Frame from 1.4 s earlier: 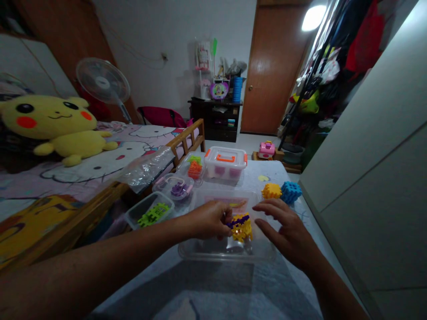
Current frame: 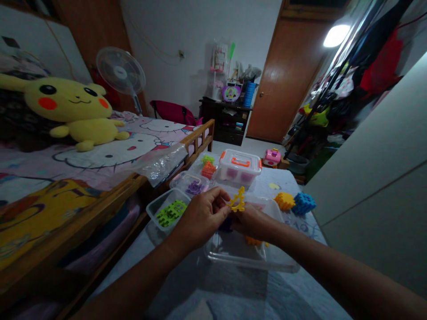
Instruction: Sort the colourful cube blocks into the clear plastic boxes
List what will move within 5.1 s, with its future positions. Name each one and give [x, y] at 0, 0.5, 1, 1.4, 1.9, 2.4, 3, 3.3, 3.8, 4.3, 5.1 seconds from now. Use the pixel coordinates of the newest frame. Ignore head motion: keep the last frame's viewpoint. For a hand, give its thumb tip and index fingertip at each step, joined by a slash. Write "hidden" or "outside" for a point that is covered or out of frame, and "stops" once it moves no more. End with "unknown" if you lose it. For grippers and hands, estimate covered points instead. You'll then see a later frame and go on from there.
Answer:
single yellow openwork tile: [238, 201] [256, 212] [258, 213] [260, 215] [262, 222] hidden hidden hidden hidden hidden hidden
left hand: [231, 207]/[231, 205] [247, 216]/[249, 216] [236, 233]/[241, 231] [266, 227]/[268, 227] [269, 232]/[263, 235] [270, 221]/[259, 221] [256, 254]/[252, 224] [258, 239]/[252, 225] [265, 234]/[261, 220] [281, 209]/[286, 191] [276, 215]/[283, 199]
right hand: [235, 225]/[228, 222] [263, 207]/[258, 205] [262, 218]/[253, 222] [266, 206]/[258, 210] [287, 209]/[282, 207] [284, 225]/[279, 223] [282, 224]/[276, 223] [282, 225]/[276, 223] [281, 224]/[276, 225] [281, 223]/[275, 225] [289, 221]/[286, 219]

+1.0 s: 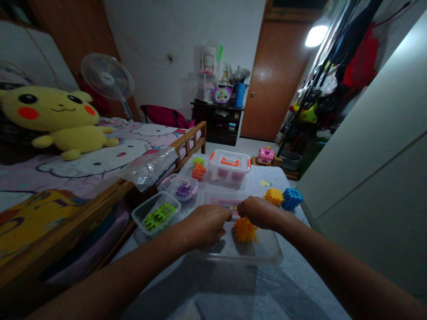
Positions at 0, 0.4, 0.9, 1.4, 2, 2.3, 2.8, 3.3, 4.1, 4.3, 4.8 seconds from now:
single yellow openwork tile: [243, 210] [245, 211] [249, 219] hidden hidden hidden hidden hidden hidden hidden hidden
left hand: [222, 231]/[228, 229] [251, 223]/[253, 222] [255, 228]/[250, 231] [257, 217]/[248, 218] [245, 251]/[242, 222] [247, 236]/[242, 222] [251, 230]/[248, 217] [270, 204]/[275, 187] [266, 211]/[273, 195] [268, 211]/[273, 195] [272, 206]/[276, 192]
right hand: [250, 214]/[242, 219] [251, 202]/[244, 206] [271, 204]/[266, 202] [272, 220]/[267, 219] [271, 219]/[266, 218] [270, 220]/[265, 219] [270, 220]/[265, 220] [269, 219]/[265, 220] [277, 216]/[275, 214] [284, 216]/[280, 213] [282, 215]/[277, 214]

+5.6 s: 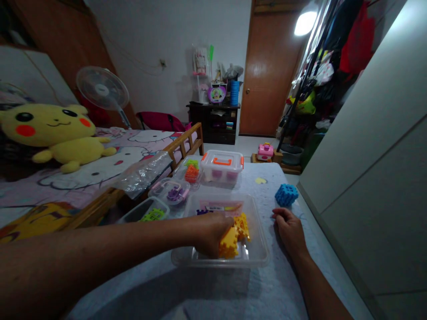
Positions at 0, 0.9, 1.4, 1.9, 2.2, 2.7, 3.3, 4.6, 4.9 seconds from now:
stack of solid yellow tiles: [228, 242] [233, 249] [241, 249] stops
stack of blue openwork tiles: [287, 194] [287, 194] [287, 194] [287, 194] [287, 194] [285, 192] [286, 193] [201, 241] [202, 242]
left hand: [224, 261]/[235, 241] [222, 254]/[233, 239] [233, 260]/[235, 258] [224, 228]/[233, 224] [182, 241]/[182, 213] [200, 255]/[183, 217] [209, 256]/[196, 213] stops
right hand: [276, 215]/[272, 212] [275, 215]/[271, 212] [275, 215]/[271, 212] [275, 215]/[271, 213] [284, 210]/[282, 207] [278, 190]/[297, 181] [283, 194]/[290, 189] [201, 259]/[194, 236] [202, 260]/[194, 235]

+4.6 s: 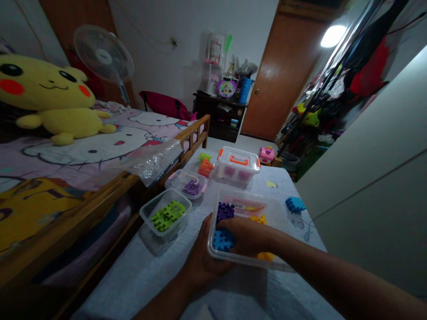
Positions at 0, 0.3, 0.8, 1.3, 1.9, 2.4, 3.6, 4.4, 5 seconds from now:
right hand: [227, 258]/[215, 234] [228, 260]/[215, 232] [238, 242]/[225, 240] [242, 247]/[225, 245] [241, 245]/[231, 246] [241, 244]/[222, 237] [244, 217]/[238, 215] [240, 219]/[234, 220] [239, 209]/[242, 218]

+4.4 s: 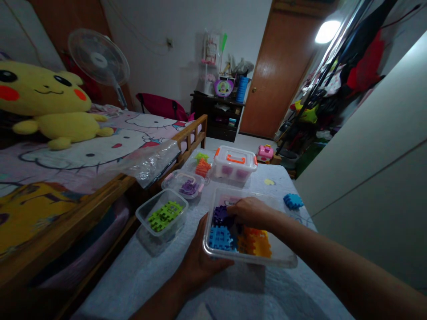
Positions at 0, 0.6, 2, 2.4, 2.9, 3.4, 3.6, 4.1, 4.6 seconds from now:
left hand: [232, 260]/[215, 212] [232, 261]/[216, 213] [219, 196]/[221, 184] [218, 194]/[221, 185] [217, 193]/[221, 183] [222, 198]/[229, 187] [221, 201]/[229, 189] stops
right hand: [237, 217]/[232, 219] [236, 208]/[238, 216] [240, 225]/[239, 221] [235, 227]/[238, 222] [237, 224]/[236, 223] stops

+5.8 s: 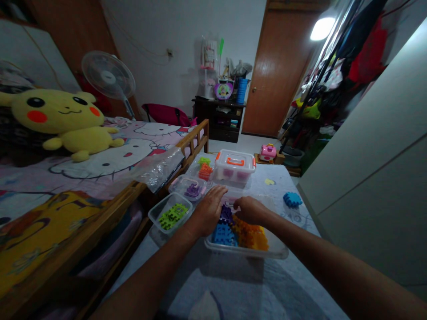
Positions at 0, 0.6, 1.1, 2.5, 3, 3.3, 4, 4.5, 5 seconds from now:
right hand: [238, 214]/[235, 212] [235, 224]/[237, 220] [235, 225]/[235, 221] [245, 237]/[241, 237] [243, 238]/[242, 238] [242, 238]/[238, 239] [239, 248]/[243, 247] [242, 238]/[241, 239] [245, 229]/[244, 230]

